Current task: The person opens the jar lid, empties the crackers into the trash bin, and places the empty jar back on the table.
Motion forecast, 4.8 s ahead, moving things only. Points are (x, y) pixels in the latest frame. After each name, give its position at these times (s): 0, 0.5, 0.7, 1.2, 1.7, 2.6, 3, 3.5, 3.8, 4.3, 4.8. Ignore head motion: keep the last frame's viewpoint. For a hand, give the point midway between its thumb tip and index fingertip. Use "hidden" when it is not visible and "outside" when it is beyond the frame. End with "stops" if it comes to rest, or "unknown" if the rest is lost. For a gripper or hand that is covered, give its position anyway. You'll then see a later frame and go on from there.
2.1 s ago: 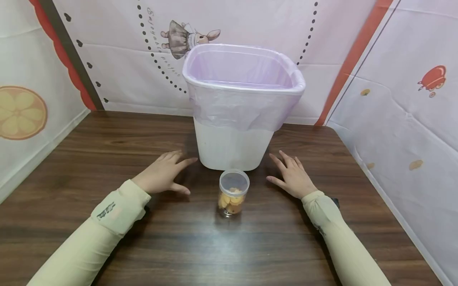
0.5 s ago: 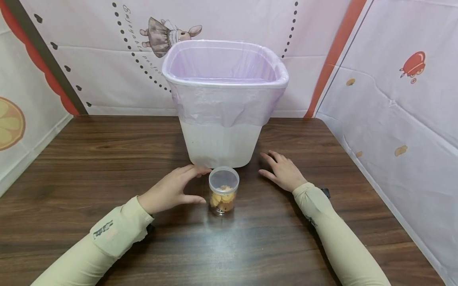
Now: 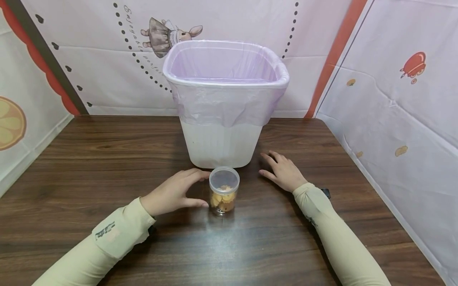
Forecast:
left hand: (207, 191) (209, 192) (212, 190) (215, 189) (219, 191) stops

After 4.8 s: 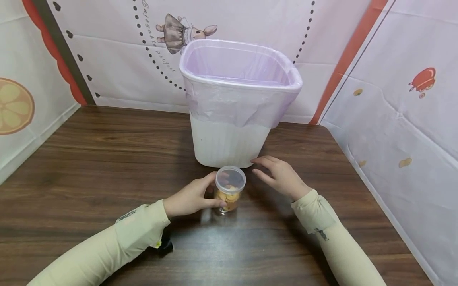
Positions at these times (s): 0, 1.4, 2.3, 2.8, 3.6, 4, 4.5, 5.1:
right hand: (250, 167) (241, 167) (231, 170) (227, 175) (224, 182) stops

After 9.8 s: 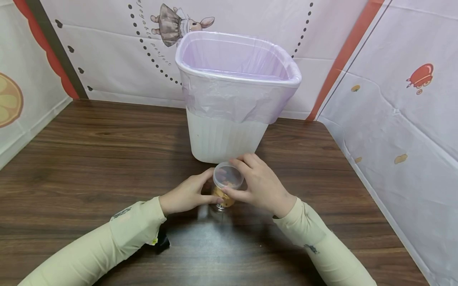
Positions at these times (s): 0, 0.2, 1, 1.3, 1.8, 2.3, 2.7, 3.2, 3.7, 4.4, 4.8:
round translucent jar lid: (228, 175) (228, 175) (229, 175) (229, 175) (229, 174) (229, 175) (229, 175) (231, 173) (236, 170) (270, 155) (276, 154)
right hand: (223, 177) (223, 175) (218, 178) (216, 176) (223, 177) (222, 178) (223, 176) (224, 173) (228, 170) (262, 153) (268, 152)

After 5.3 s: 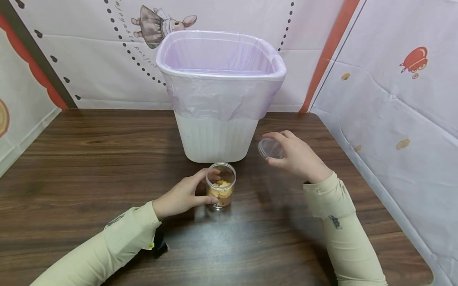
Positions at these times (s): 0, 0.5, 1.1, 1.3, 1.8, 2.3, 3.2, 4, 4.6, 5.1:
round translucent jar lid: (271, 149) (273, 151) (275, 156) (276, 157) (277, 161) (279, 163) (278, 163) (278, 163) (277, 167) (277, 167)
right hand: (264, 148) (266, 150) (269, 155) (270, 157) (272, 158) (275, 159) (274, 163) (274, 162) (271, 155) (268, 148)

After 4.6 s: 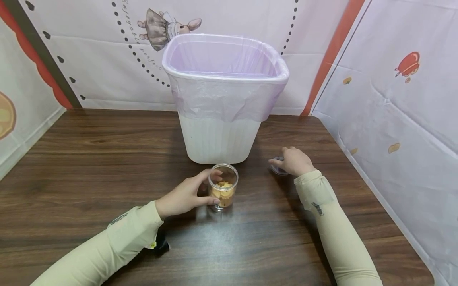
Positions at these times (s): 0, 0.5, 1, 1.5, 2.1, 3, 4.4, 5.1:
right hand: (273, 157) (270, 150) (270, 144) (273, 128) (284, 92) (276, 57) (272, 58) (273, 59)

